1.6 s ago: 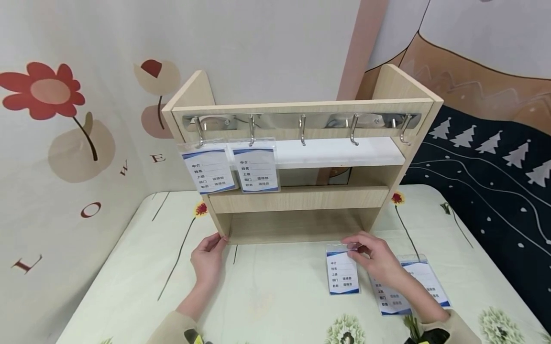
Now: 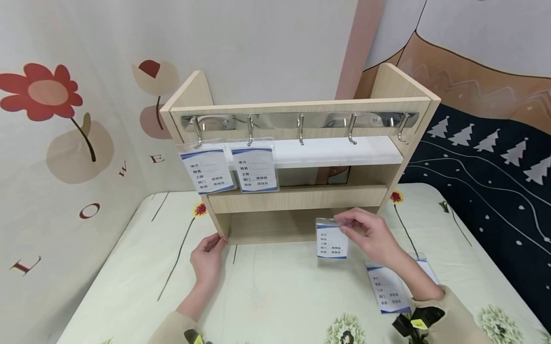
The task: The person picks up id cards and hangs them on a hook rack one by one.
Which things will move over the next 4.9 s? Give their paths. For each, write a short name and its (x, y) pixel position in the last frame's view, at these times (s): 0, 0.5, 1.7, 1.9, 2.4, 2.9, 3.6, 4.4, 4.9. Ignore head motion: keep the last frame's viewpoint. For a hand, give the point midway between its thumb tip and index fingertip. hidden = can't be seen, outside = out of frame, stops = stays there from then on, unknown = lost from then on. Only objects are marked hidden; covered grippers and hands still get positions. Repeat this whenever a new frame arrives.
blue and white ID card: (331, 239) (326, 232) (331, 211) (329, 208) (329, 201) (314, 187) (303, 172) (298, 174) (297, 173)
right hand: (331, 226) (327, 220) (334, 198) (332, 195) (333, 187) (323, 173) (311, 155) (305, 144) (303, 143)

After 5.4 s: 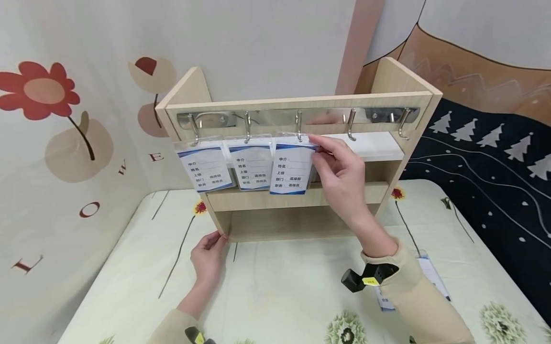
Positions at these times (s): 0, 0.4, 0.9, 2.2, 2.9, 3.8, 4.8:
blue and white ID card: (384, 296) (384, 296) (384, 296) (384, 296) (390, 284) stops
right hand: (305, 146) (318, 163) (341, 210) (368, 253) (370, 259) (378, 262) (378, 262)

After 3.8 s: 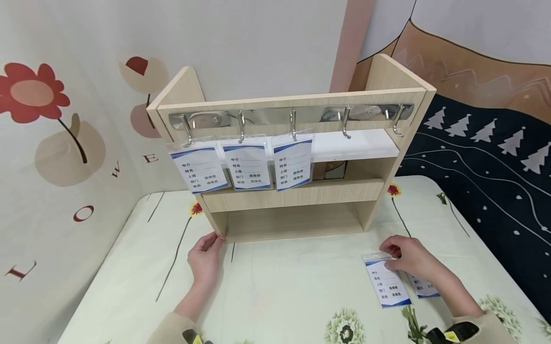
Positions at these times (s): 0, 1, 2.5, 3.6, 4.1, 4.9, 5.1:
blue and white ID card: (387, 281) (386, 283) (376, 276) (367, 253) (361, 242) (349, 227) (348, 224)
right hand: (376, 259) (375, 259) (372, 249) (369, 231) (365, 219) (362, 204) (361, 201)

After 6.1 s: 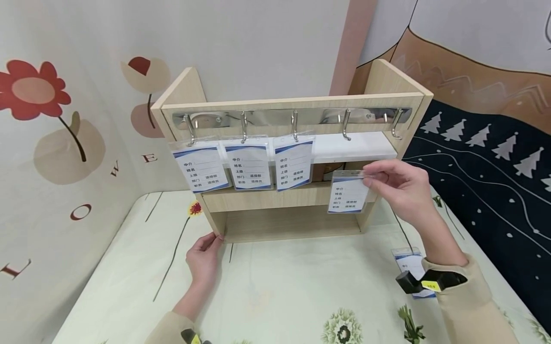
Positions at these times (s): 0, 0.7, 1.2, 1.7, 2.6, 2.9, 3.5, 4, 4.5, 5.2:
blue and white ID card: (348, 192) (346, 180) (342, 169) (340, 162) (337, 166) (338, 170) (342, 174) (346, 174) (346, 173) (343, 170)
right hand: (359, 177) (360, 165) (359, 153) (356, 144) (351, 142) (351, 139) stops

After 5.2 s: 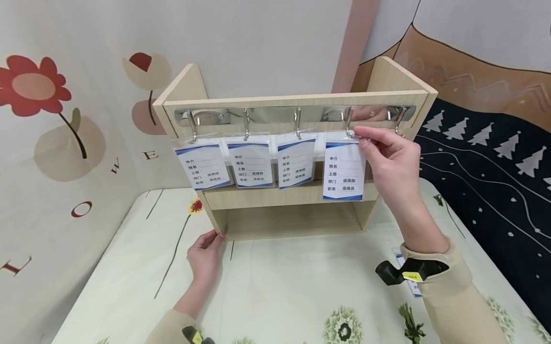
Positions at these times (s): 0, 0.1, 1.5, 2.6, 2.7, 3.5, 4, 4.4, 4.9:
right hand: (351, 134) (351, 135) (395, 178) (405, 218) (404, 220) (407, 228) (407, 239) (403, 244) (408, 251)

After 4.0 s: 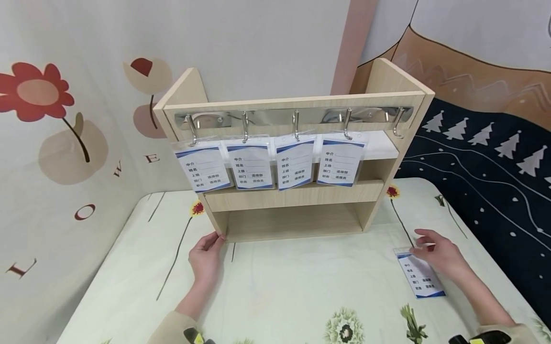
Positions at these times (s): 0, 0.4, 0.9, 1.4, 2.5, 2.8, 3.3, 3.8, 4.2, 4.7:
right hand: (408, 240) (404, 245) (409, 252) (408, 253) (409, 252) (407, 252) (405, 254) (406, 255) (407, 255) (405, 247)

